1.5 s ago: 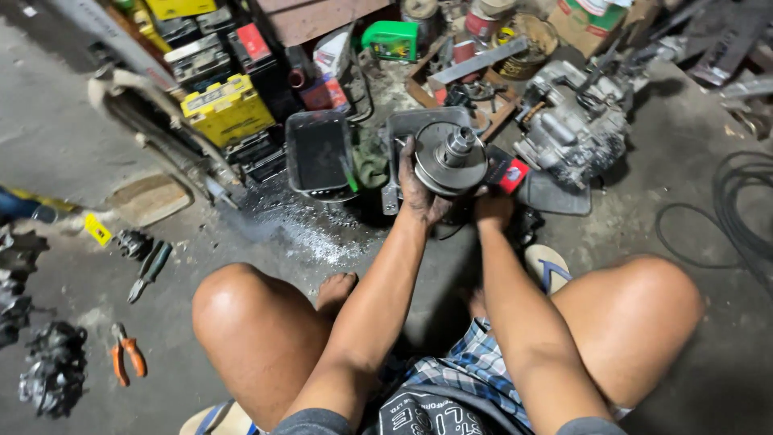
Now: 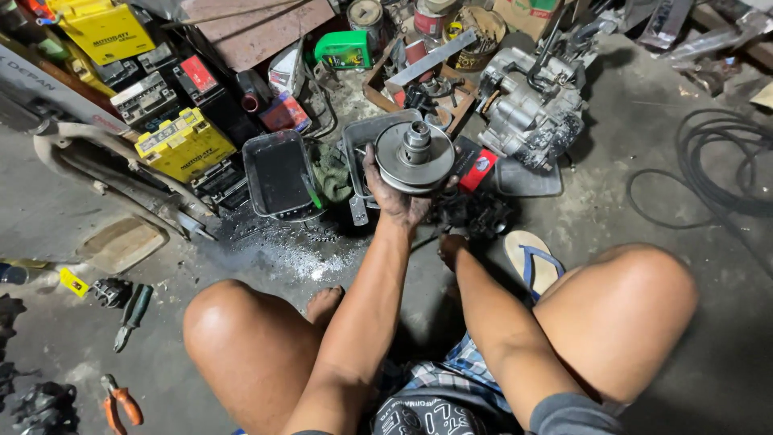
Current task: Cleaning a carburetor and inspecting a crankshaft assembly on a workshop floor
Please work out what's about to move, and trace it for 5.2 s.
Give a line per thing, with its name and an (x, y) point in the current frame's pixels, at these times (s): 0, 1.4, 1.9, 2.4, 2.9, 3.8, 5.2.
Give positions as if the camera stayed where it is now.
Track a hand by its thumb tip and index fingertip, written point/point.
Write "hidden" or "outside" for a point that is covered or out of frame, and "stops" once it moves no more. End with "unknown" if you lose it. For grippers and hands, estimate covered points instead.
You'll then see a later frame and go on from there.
metal pulley half with long shaft: (411, 166) (300, 176) (288, 179) (308, 167) (303, 166) (305, 161) (308, 160)
metal pulley half with short hub: (415, 151) (297, 161) (292, 165) (321, 157) (317, 155) (317, 148) (322, 149)
green-handled long-nose pliers: hidden (343, 190) (362, 185) (350, 118) (356, 110) stops
left hand: (367, 149)/(401, 132) (257, 185)/(271, 157) (251, 170)/(261, 150) (286, 149)/(300, 133) (290, 154)/(306, 158) (288, 140)/(313, 146) (303, 146)/(309, 144)
right hand: (433, 252)/(439, 253) (348, 210)/(351, 186) (357, 180)/(358, 183) (335, 168)/(329, 134) (325, 163)/(327, 127) (325, 153)/(327, 125) (334, 150)/(338, 119)

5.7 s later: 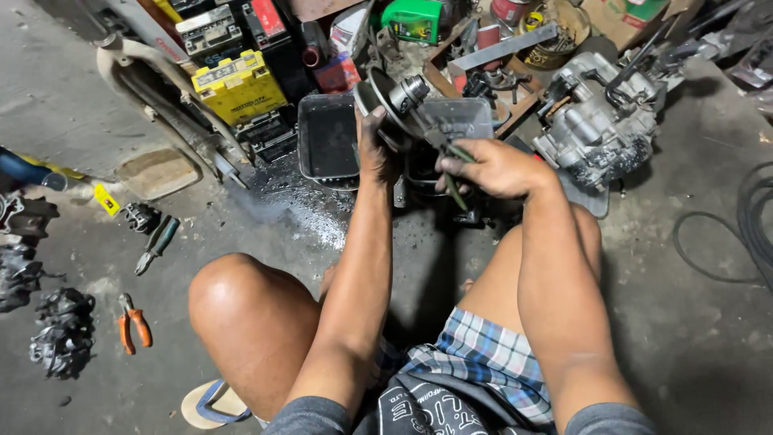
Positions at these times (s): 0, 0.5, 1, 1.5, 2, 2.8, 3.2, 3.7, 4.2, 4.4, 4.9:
metal pulley half with long shaft: (379, 112) (377, 112) (374, 115) (370, 115) (369, 117) (363, 117) (360, 116) (335, 124) (331, 129) (331, 129) (337, 129)
metal pulley half with short hub: (397, 101) (395, 105) (393, 109) (391, 109) (391, 111) (386, 110) (384, 109) (349, 107) stops
green-handled long-nose pliers: (442, 147) (436, 148) (435, 149) (432, 149) (469, 151) (467, 126) (465, 130) (401, 136) hidden hidden hidden
left hand: (381, 108)/(371, 89) (391, 128)/(366, 80) (399, 133)/(360, 84) (391, 129)/(358, 86) (388, 120)/(347, 95) (380, 123)/(353, 95) (374, 121)/(349, 94) (334, 121)/(318, 96) (338, 117)/(312, 98) (339, 116)/(314, 98) (332, 120)/(314, 102)
right hand: (440, 167)/(447, 175) (441, 166)/(435, 176) (441, 161)/(439, 176) (436, 161)/(438, 174) (475, 159)/(476, 176) (472, 135)/(482, 132) (477, 143)/(487, 138) (412, 143)/(413, 125) (374, 163)/(377, 155) (372, 156)/(373, 157) (396, 151)/(393, 148)

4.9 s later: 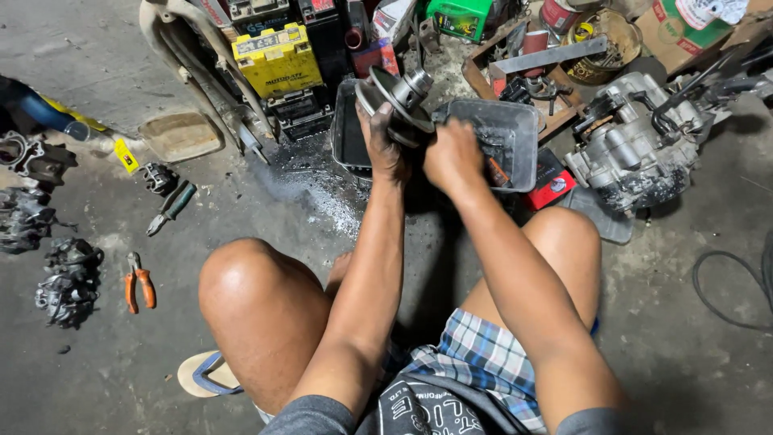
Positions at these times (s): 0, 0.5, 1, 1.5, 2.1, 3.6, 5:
metal pulley half with long shaft: (386, 114) (424, 109) (429, 118) (430, 119) (429, 112) (407, 115) (350, 119)
metal pulley half with short hub: (403, 98) (453, 113) (459, 123) (470, 122) (478, 116) (491, 117) (478, 145)
left hand: (384, 103)/(366, 82) (436, 124)/(423, 79) (430, 115)/(438, 92) (429, 114)/(436, 82) (435, 121)/(429, 78) (418, 106)/(411, 81) (314, 117)/(345, 87)
right hand: (439, 144)/(435, 140) (431, 155)/(472, 59) (436, 160)/(459, 76) (441, 161)/(467, 71) (454, 143)/(470, 71) (453, 144)/(481, 66) (464, 130)/(493, 110)

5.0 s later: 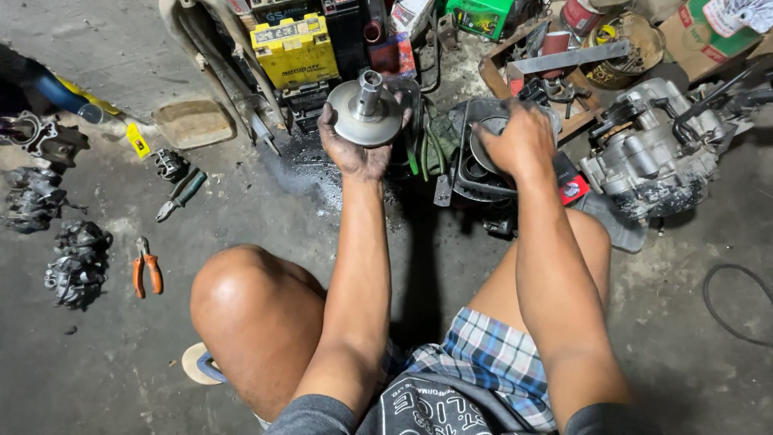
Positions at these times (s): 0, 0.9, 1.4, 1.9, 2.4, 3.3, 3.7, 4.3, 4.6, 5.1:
metal pulley half with long shaft: (365, 111) (373, 113) (376, 106) (374, 102) (368, 98) (379, 93) (378, 99) (371, 99) stops
green-handled toothbrush: (411, 152) (436, 117) (405, 135) (402, 139) (399, 143) (408, 124) (405, 126) (459, 136) (442, 129) (446, 115)
left hand: (329, 107)/(361, 79) (339, 111)/(357, 103) (340, 107)/(361, 93) (324, 116)/(352, 88) (326, 114)/(350, 92) (344, 108)/(363, 82) (329, 115)/(354, 90) (332, 113)/(351, 93) (320, 112)/(345, 90) (313, 121)/(340, 95)
right hand: (479, 127)/(508, 108) (447, 131)/(462, 120) (426, 144)/(422, 133) (417, 149)/(420, 143) (421, 154)/(427, 145) (429, 140)/(441, 132) (429, 140)/(433, 140) (455, 133)/(455, 138) (448, 140)/(457, 132) (467, 120)/(469, 118)

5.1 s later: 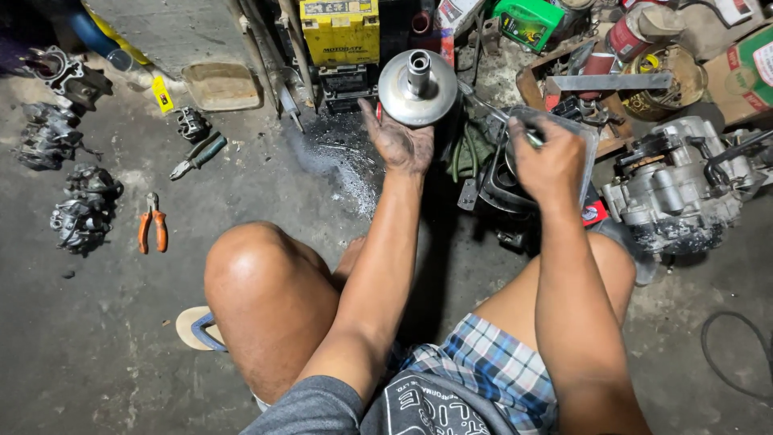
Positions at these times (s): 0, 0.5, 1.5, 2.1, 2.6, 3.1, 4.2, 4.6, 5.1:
metal pulley half with long shaft: (418, 87) (430, 85) (430, 86) (441, 86) (426, 87) (427, 81) (436, 85) (443, 90) (441, 90)
green-handled toothbrush: (500, 116) (461, 131) (449, 133) (463, 119) (548, 124) (472, 141) (464, 128) (461, 120) (459, 121)
left hand: (358, 101)/(390, 78) (364, 102)/(403, 72) (392, 96)/(409, 80) (389, 95)/(411, 77) (386, 103)/(405, 82) (388, 96)/(406, 78) (396, 94)/(412, 78) (405, 104)/(414, 84) (399, 98)/(419, 83)
right hand: (521, 125)/(521, 123) (476, 142)/(479, 142) (473, 148)/(476, 143) (482, 137)/(482, 137) (539, 116)/(534, 124) (476, 148)/(484, 143) (479, 144)/(479, 139) (475, 139)/(477, 139) (468, 141)/(475, 141)

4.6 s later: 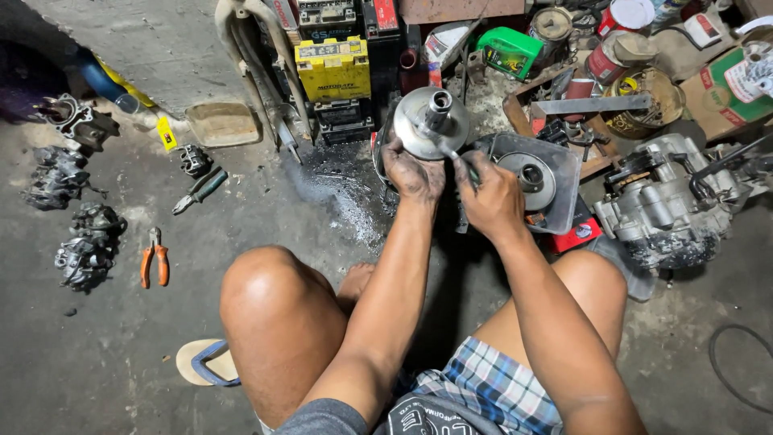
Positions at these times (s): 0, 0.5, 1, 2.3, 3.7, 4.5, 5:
metal pulley half with long shaft: (431, 122) (430, 122) (432, 121) (417, 113) (428, 119) (443, 130) (442, 130)
green-handled toothbrush: (448, 150) (446, 151) (442, 147) (474, 147) (474, 135) (484, 131) (485, 144)
left hand: (396, 136)/(404, 117) (391, 131)/(408, 116) (393, 131)/(412, 120) (380, 128)/(396, 113) (414, 121)/(398, 108) (450, 140)/(421, 104) (452, 144)/(420, 108)
right hand: (462, 167)/(464, 167) (456, 169)/(463, 168) (455, 169)/(465, 167) (497, 167)/(502, 161) (495, 150)/(494, 149) (504, 146)/(501, 143) (500, 153)/(499, 150)

